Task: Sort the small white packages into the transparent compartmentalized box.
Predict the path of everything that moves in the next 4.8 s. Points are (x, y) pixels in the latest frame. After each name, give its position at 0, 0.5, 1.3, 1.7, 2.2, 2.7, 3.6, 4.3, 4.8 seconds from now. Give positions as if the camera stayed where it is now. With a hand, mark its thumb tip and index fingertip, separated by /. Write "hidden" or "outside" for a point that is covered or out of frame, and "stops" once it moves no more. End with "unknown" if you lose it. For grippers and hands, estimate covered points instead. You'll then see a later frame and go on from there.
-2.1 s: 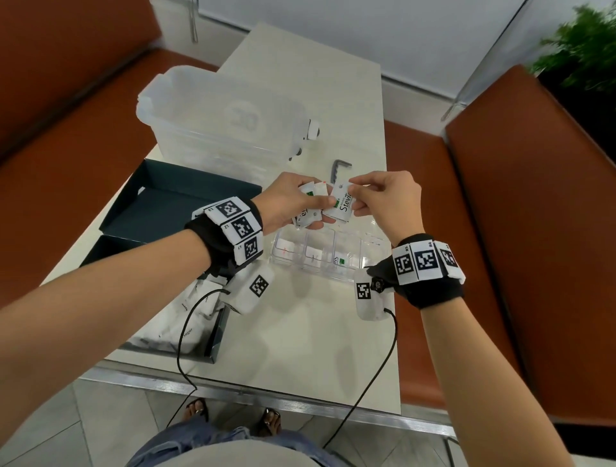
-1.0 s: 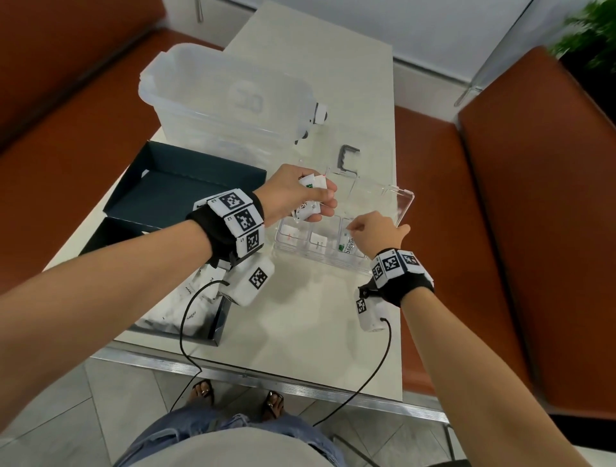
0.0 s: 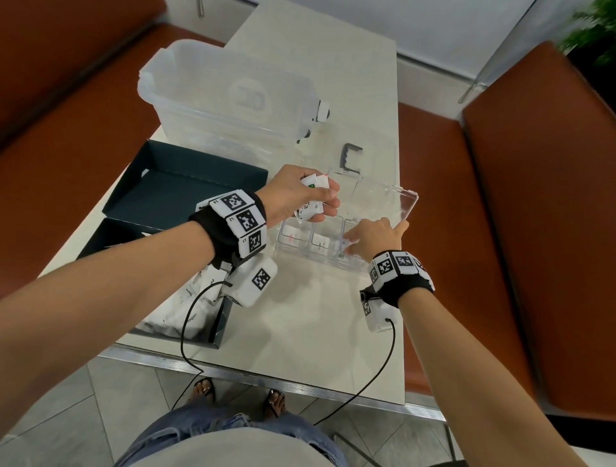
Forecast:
white and green Stevia packet: hidden hidden (353, 187) (356, 232) (349, 244) (348, 246) (349, 248) (349, 248) hidden
white and green Stevia packet: hidden hidden hidden hidden hidden hidden (329, 203) (367, 207) (347, 244)
left hand: (335, 194)/(335, 191) (323, 144)/(335, 184) (336, 197)/(347, 189) (319, 194)/(329, 188) (319, 195)/(331, 189) (321, 173)/(332, 187) (322, 158)/(338, 174) (328, 188)/(330, 189) (322, 187)/(324, 187)
right hand: (345, 248)/(346, 235) (361, 212)/(356, 210) (368, 175)/(364, 172) (367, 220)/(359, 221) (355, 238)/(354, 233) (349, 241)/(346, 236) (324, 186)/(331, 183) (381, 193)/(377, 184) (358, 232)/(350, 234)

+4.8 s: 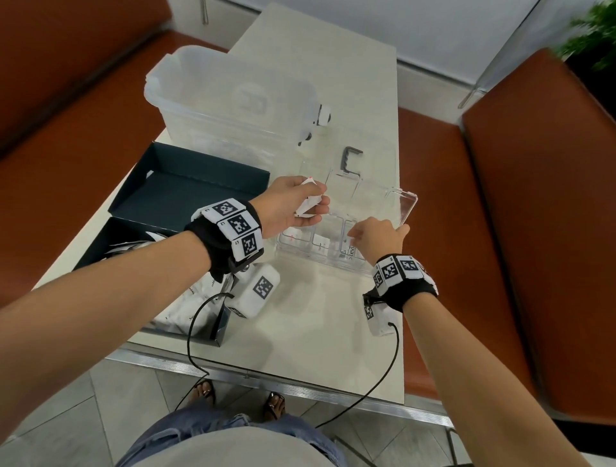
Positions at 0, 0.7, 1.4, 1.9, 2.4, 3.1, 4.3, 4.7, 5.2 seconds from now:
white pepper packet: hidden (312, 197) (340, 205) (320, 238) (321, 243) stops
white packet with red print: hidden hidden (304, 192) (289, 192) (299, 191) (296, 224) (292, 241) stops
left hand: (323, 188)/(325, 188) (309, 188)/(326, 190) (304, 181)/(309, 184) (287, 179)/(292, 180) (294, 184)/(300, 181) (278, 181)/(282, 179) (320, 196)/(325, 191) (317, 208)/(323, 204) (287, 191)/(293, 187)
right hand: (358, 233)/(350, 235) (359, 227)/(351, 230) (347, 196)/(345, 194) (331, 228)/(326, 233) (334, 204)/(323, 203) (307, 211)/(295, 214) (356, 241)/(348, 231) (355, 253)/(350, 241) (337, 211)/(331, 200)

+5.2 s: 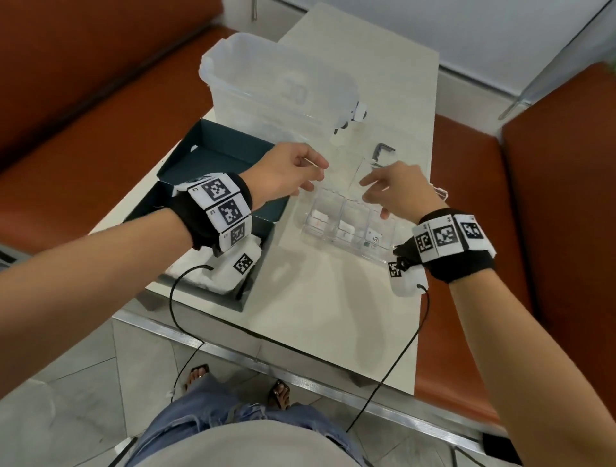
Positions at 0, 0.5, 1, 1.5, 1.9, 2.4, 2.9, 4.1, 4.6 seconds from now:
large bunch of white packets: hidden hidden hidden hidden hidden (178, 202) (227, 154) (363, 203) (363, 193)
left hand: (321, 169)/(327, 166) (175, 154)/(181, 144) (149, 200)/(156, 187) (161, 199)/(163, 197) (158, 197)/(166, 192) (159, 197)/(167, 190) (202, 105)/(223, 137) (392, 174)/(388, 193) (385, 196)/(382, 188)
right hand: (366, 195)/(361, 185) (229, 182)/(228, 176) (179, 249)/(189, 215) (173, 238)/(173, 212) (162, 228)/(159, 213) (185, 194)/(180, 196) (227, 155)/(229, 142) (416, 183)/(417, 178) (417, 189)/(417, 185)

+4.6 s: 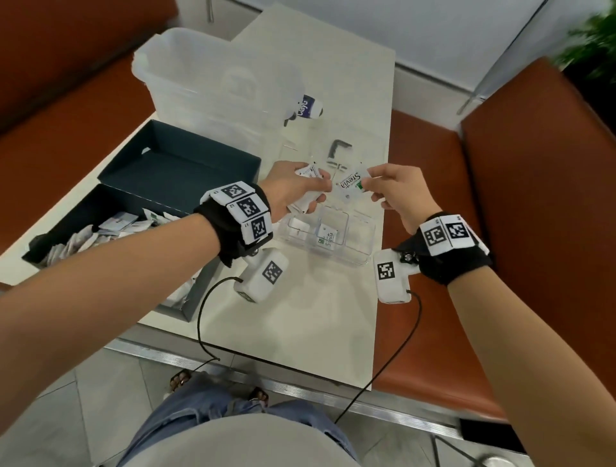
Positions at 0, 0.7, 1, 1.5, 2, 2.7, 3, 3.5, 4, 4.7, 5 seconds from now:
large bunch of white packets: (308, 188) (282, 172) (281, 174) (292, 170) (289, 172) (278, 170) (288, 171) (300, 179) (265, 162) (269, 169) (268, 169)
white and green Stevia packet: (352, 180) (326, 228) stops
white pepper packet: hidden hidden hidden hidden hidden (307, 163) (310, 164) (325, 173) (300, 218) (298, 224) (300, 225)
left hand: (330, 190)/(327, 181) (304, 171)/(301, 165) (303, 171)/(301, 167) (292, 127)/(306, 158) (299, 159)/(309, 159) (297, 169)/(304, 159) (306, 170)/(313, 158) (316, 184)/(323, 169) (281, 164)/(285, 152) (285, 166)/(289, 158) (273, 138)/(287, 152)
right hand: (362, 182)/(363, 177) (334, 226)/(334, 217) (331, 234)/(328, 221) (317, 165)/(321, 160) (304, 168)/(311, 167) (322, 159)/(320, 156) (322, 162)/(324, 160) (337, 167)/(336, 161) (307, 213)/(304, 212) (309, 217)/(302, 219) (304, 163)/(297, 154)

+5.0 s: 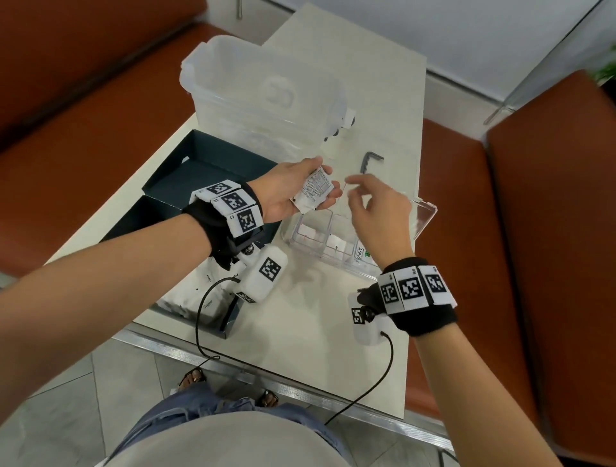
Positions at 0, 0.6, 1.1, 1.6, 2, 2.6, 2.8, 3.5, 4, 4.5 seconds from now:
large bunch of white packets: (313, 190) (316, 196) (313, 192) (346, 206) (339, 207) (335, 205) (338, 208) (356, 199) (344, 182) (338, 189)
white and green Stevia packet: hidden hidden (354, 178) (399, 222) (371, 250) stops
left hand: (321, 159)/(333, 173) (329, 156)/(340, 188) (342, 185)/(342, 181) (369, 210)/(369, 200) (361, 209)/(361, 200) (358, 204)/(359, 198) (357, 179)/(359, 196) (351, 207)/(373, 195) (357, 181)/(353, 165) (347, 183)/(352, 177)
right hand: (352, 187)/(345, 176) (329, 184)/(324, 182) (367, 175)/(360, 171) (407, 213)/(403, 211) (383, 235)/(368, 238) (368, 249)/(362, 238) (375, 240)/(366, 232) (368, 194)/(367, 189) (366, 194)/(378, 183) (378, 193)/(387, 189)

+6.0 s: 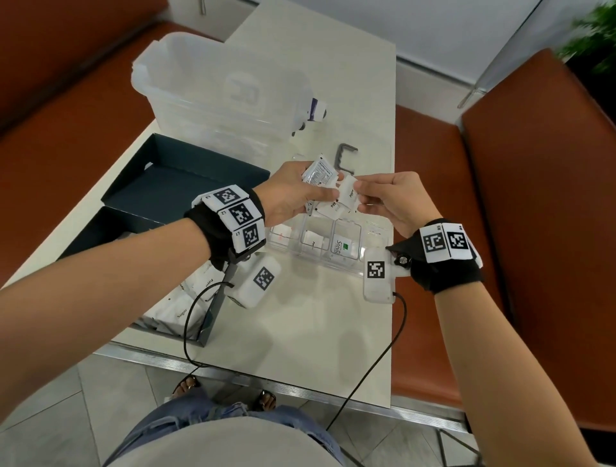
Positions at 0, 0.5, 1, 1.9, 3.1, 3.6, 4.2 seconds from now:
large bunch of white packets: (322, 186) (296, 179) (290, 180) (294, 179) (288, 172) (285, 185) (304, 185)
white pepper packet: (347, 193) (321, 219) (311, 234) (312, 239) stops
small white packet: hidden hidden hidden (318, 192) (304, 201) (317, 197) (335, 200)
left hand: (338, 195)/(342, 178) (307, 186)/(310, 170) (301, 188)/(304, 173) (313, 179)/(313, 172) (312, 171)/(309, 172) (308, 187)/(302, 186) (329, 191)/(322, 193)
right hand: (355, 186)/(353, 184) (322, 210)/(320, 210) (322, 233)/(315, 227) (322, 190)/(329, 177) (300, 193)/(307, 195) (318, 196)/(323, 194) (328, 194)/(347, 186)

